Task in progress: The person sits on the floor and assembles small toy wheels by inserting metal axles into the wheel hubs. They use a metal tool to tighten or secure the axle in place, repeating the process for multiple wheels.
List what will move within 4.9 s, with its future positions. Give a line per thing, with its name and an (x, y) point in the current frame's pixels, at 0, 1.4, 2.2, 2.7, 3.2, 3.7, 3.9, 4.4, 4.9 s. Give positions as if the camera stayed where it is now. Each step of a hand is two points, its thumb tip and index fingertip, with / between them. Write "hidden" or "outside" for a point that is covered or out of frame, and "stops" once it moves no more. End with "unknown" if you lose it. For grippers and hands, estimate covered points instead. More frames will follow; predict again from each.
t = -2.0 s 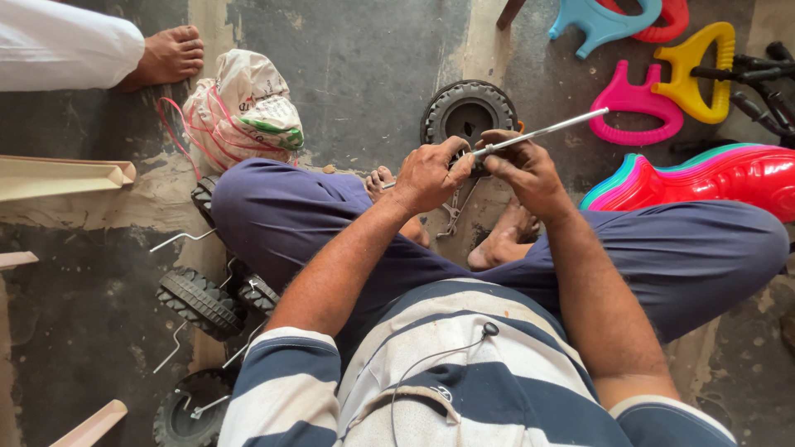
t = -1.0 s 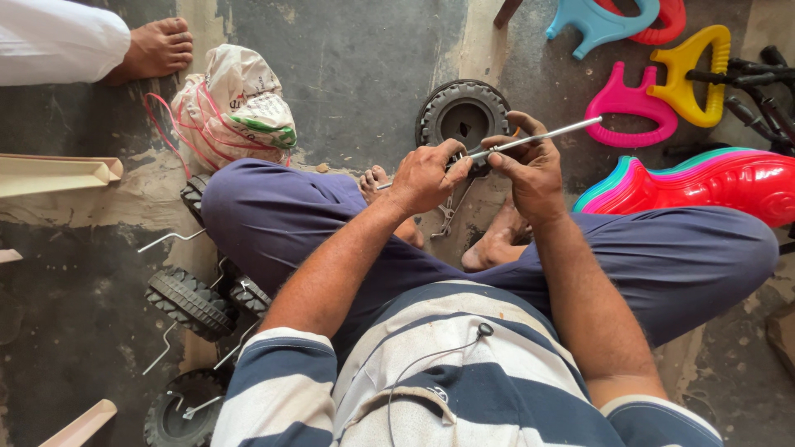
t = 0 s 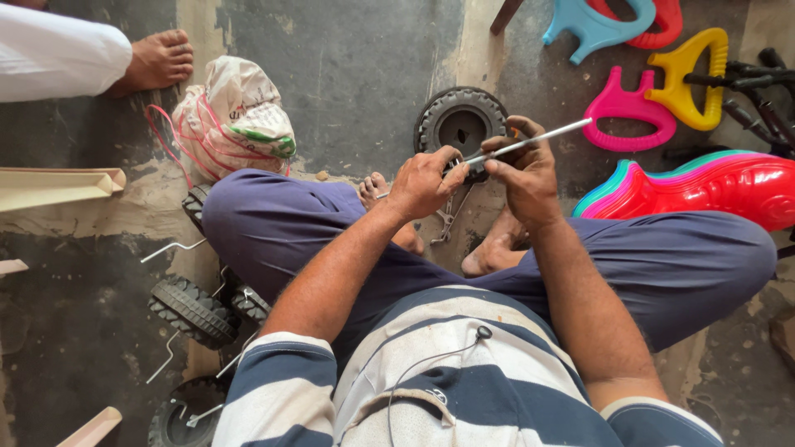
bent metal axle rod: (487, 156) (461, 172) (467, 182) (439, 162) (437, 156) (449, 150) (449, 154) (446, 162) (432, 141)
square metal washer: hidden hidden hidden hidden hidden (435, 159) (484, 136) hidden hidden
small metal nut: (489, 155) hidden hidden hidden hidden (527, 179) stops
left hand: (467, 167)/(458, 164) (448, 174)/(438, 187) (454, 182)/(433, 197) (430, 170)/(415, 173) (435, 169)/(421, 144) (442, 167)/(433, 123) (445, 165)/(435, 149) (432, 169)/(425, 170) (436, 150)/(436, 154)
right hand: (487, 163)/(509, 122) (529, 151)/(535, 137) (514, 162)/(528, 138) (561, 135)/(563, 134) (513, 184)/(523, 172) (448, 156)/(451, 146) (483, 140)/(485, 131) (545, 115)/(545, 110) (526, 153)/(546, 150)

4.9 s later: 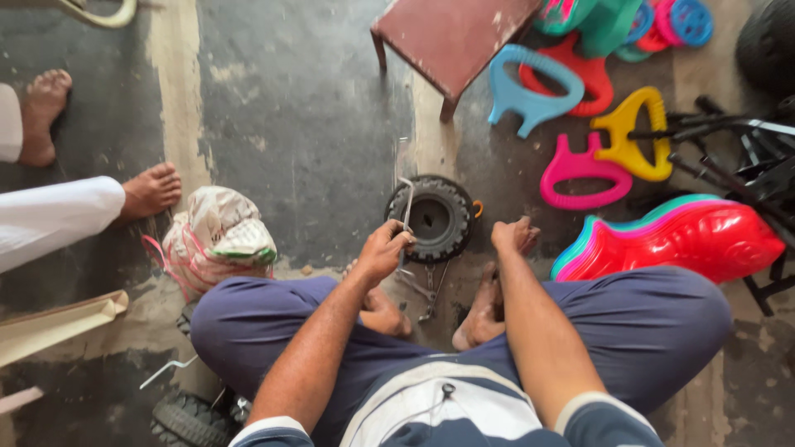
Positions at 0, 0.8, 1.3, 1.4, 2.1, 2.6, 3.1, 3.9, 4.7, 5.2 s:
bent metal axle rod: (406, 221) (485, 221) (487, 270) (485, 282) (510, 276) (508, 279) (507, 274) (512, 254) (514, 252) (496, 208)
black toy wheel: (430, 219) (433, 227) (425, 191) (428, 187) (437, 183) (438, 182) (437, 192) (498, 237) (500, 238) (493, 224)
left hand: (410, 230)/(413, 232) (422, 226)/(380, 223) (409, 209)/(379, 198) (412, 208)/(387, 189) (429, 208)/(375, 168) (429, 208)/(380, 169) (438, 222)/(385, 171) (484, 257)/(444, 200) (487, 245)/(442, 202) (463, 241)/(422, 191)
right hand: (502, 214)/(521, 207) (483, 241)/(488, 226) (521, 311)/(516, 284) (527, 327)/(523, 297) (550, 330)/(552, 301) (548, 338)/(550, 309) (551, 339)/(544, 304) (538, 290)/(522, 255) (524, 283)/(521, 253) (545, 230)/(533, 200)

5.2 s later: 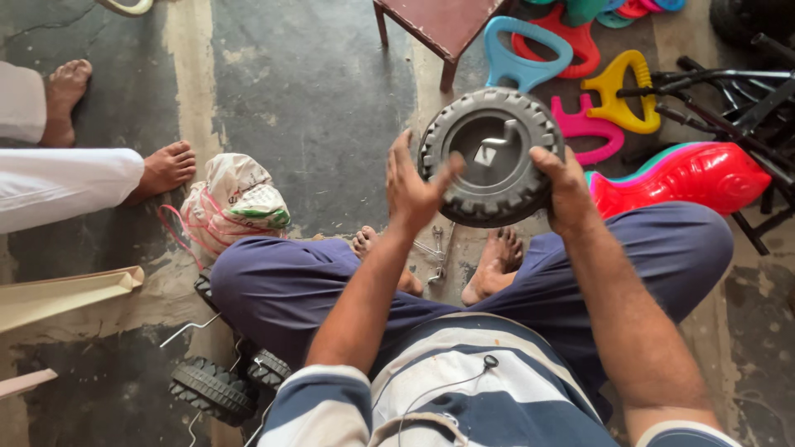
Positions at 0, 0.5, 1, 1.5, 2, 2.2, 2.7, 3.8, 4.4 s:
bent metal axle rod: (494, 142) (404, 165) (407, 160) (423, 158) (438, 144) (440, 147) (451, 152) (493, 163) (469, 165)
black toy wheel: (492, 156) (413, 154) (387, 160) (406, 160) (420, 149) (422, 153) (430, 158) (458, 169) (437, 160)
square metal washer: (501, 185) (501, 185) (501, 185) (511, 158) (522, 130) (521, 135) (545, 145) (477, 164) (457, 164)
left hand: (467, 171)/(428, 134) (435, 197)/(405, 171) (400, 175)/(384, 167) (414, 169)/(397, 166) (409, 162)/(408, 150) (407, 166)/(409, 151) (411, 172)/(414, 154) (424, 186)/(437, 164) (395, 188)/(413, 152)
right hand: (538, 153)/(526, 137) (491, 124)/(489, 120) (511, 204)/(519, 197) (503, 195)/(513, 189) (522, 133)/(522, 126) (519, 147)/(522, 143) (543, 152)/(552, 136) (476, 170)/(483, 160) (455, 174)/(461, 154)

